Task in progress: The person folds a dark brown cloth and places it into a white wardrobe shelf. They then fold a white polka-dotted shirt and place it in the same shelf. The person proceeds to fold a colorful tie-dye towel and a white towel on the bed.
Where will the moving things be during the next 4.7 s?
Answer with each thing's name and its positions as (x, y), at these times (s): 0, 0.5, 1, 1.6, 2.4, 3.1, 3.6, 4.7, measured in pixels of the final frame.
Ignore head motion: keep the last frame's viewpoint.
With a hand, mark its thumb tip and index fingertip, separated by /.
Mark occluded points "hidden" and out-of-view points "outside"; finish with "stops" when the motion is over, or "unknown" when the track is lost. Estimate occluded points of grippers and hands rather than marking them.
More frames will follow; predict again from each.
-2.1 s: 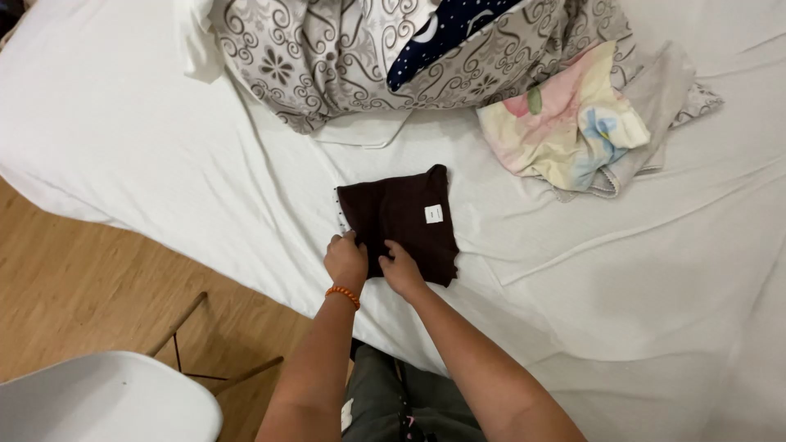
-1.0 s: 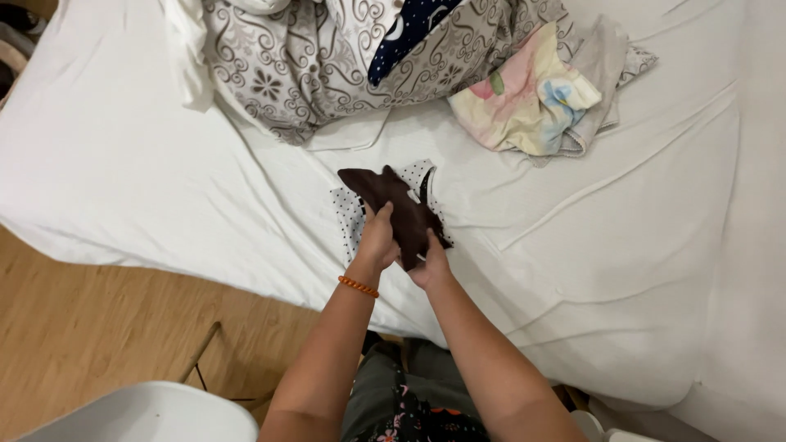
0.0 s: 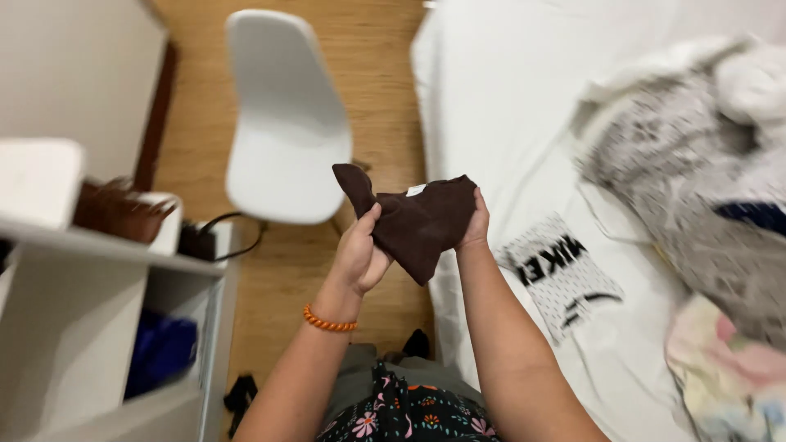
dark brown cloth: (413, 223) (213, 252) (46, 319) outside outside outside outside outside
left hand: (376, 204)/(397, 197) (137, 261)/(163, 244) outside outside outside outside outside outside
right hand: (477, 186)/(451, 177) (236, 179)/(219, 189) (10, 248)/(10, 272) outside outside outside outside outside

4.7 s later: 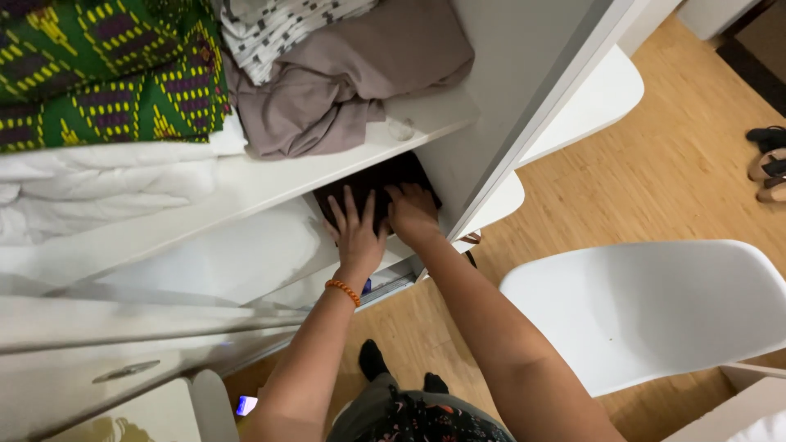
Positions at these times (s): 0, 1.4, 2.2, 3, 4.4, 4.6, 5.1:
dark brown cloth: (375, 187) (435, 169) stops
left hand: (388, 226)/(373, 192) (536, 354)/(571, 319) outside outside outside outside outside
right hand: (389, 208)/(387, 185) (548, 357)/(577, 331) outside outside outside outside outside

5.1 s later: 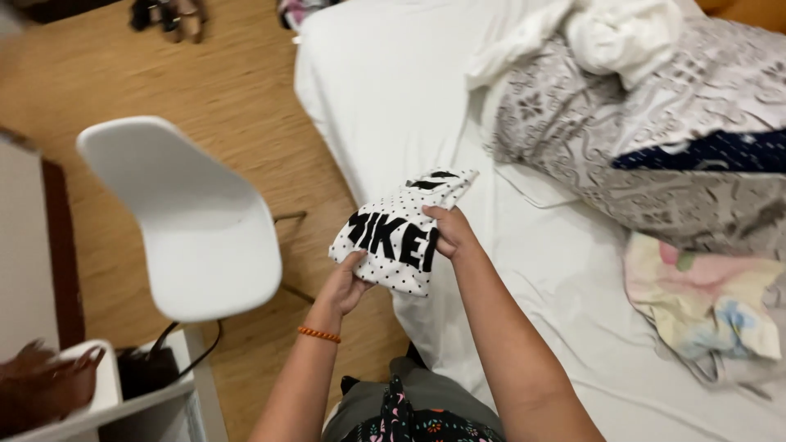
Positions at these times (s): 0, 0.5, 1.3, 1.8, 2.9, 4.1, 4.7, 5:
white polka-dot shirt with black lettering: (399, 231) (231, 299) outside outside outside outside hidden hidden
left hand: (362, 252)/(368, 245) (157, 329)/(216, 294) outside outside outside (69, 430)/(10, 423) (288, 282)/(281, 241) (373, 266)/(390, 227)
right hand: (423, 208)/(420, 197) (216, 293)/(206, 280) (63, 426)/(44, 420) outside outside (55, 432)/(9, 414) (292, 269)/(285, 231) (386, 267)/(399, 229)

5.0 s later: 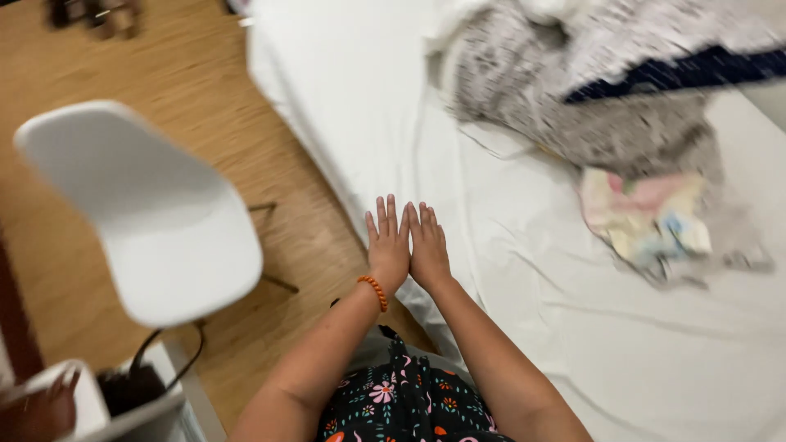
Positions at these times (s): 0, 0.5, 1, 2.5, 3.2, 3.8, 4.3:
pastel tie-dye floral towel: (645, 221) (645, 221) (645, 221) (556, 290) (517, 256) (510, 285) (487, 272)
left hand: (394, 246)/(403, 205) (497, 273)/(532, 247) (558, 301)/(606, 285) (568, 295)/(573, 278) (562, 242)/(559, 201) (520, 217)/(519, 212) (513, 274)/(518, 268)
right hand: (407, 244)/(413, 204) (510, 282)/(540, 251) (562, 306)/(607, 293) (550, 329)/(553, 307) (574, 271)/(565, 266) (630, 296)/(626, 292) (555, 310)/(562, 318)

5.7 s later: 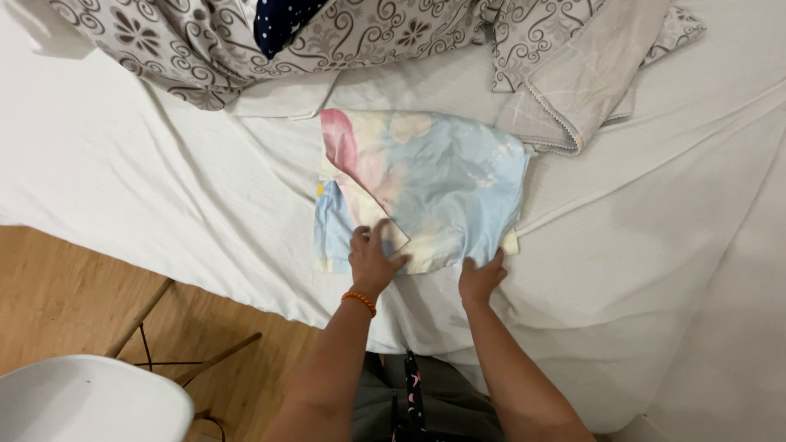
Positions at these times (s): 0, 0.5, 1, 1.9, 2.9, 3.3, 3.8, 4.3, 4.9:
pastel tie-dye floral towel: (421, 190) (421, 186) (435, 171) (430, 179) (340, 277) (320, 195) (374, 205) (377, 205) (380, 213)
left hand: (407, 258)/(385, 220) (338, 231)/(339, 227) (306, 189)/(326, 175) (338, 243)/(340, 255) (179, 259)/(193, 229) (167, 273)/(162, 241) (281, 295)/(285, 287) (306, 293)/(289, 278) (330, 256)/(324, 230)
right hand: (467, 260)/(503, 246) (487, 245)/(484, 249) (530, 174)/(539, 155) (520, 229)/(516, 233) (466, 229)/(480, 205) (487, 243)/(518, 202) (484, 263)/(501, 247) (471, 248)/(482, 216) (436, 242)/(429, 221)

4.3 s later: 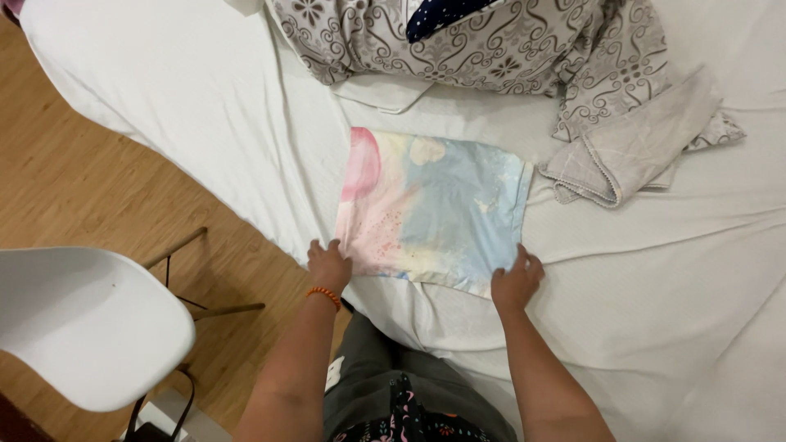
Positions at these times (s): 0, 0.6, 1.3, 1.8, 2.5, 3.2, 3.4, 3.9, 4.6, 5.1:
pastel tie-dye floral towel: (432, 209) (429, 218) (423, 201) (422, 198) (420, 229) (420, 260) (422, 265) (428, 266) (421, 264) (429, 270)
left hand: (348, 262)/(336, 245) (376, 240)/(378, 216) (386, 168)/(396, 154) (369, 138)/(378, 118) (344, 163)/(351, 159) (338, 273)/(352, 259) (338, 283)/(352, 266) (374, 282)/(380, 263) (410, 293)/(419, 285) (418, 303)/(423, 292)
right hand: (502, 271)/(520, 246) (471, 257)/(469, 238) (508, 169)/(514, 177) (493, 171)/(498, 140) (505, 213)/(500, 191) (502, 303)/(494, 276) (506, 312)/(493, 287) (510, 288)/(516, 275) (524, 260)/(530, 262) (525, 300)/(528, 299)

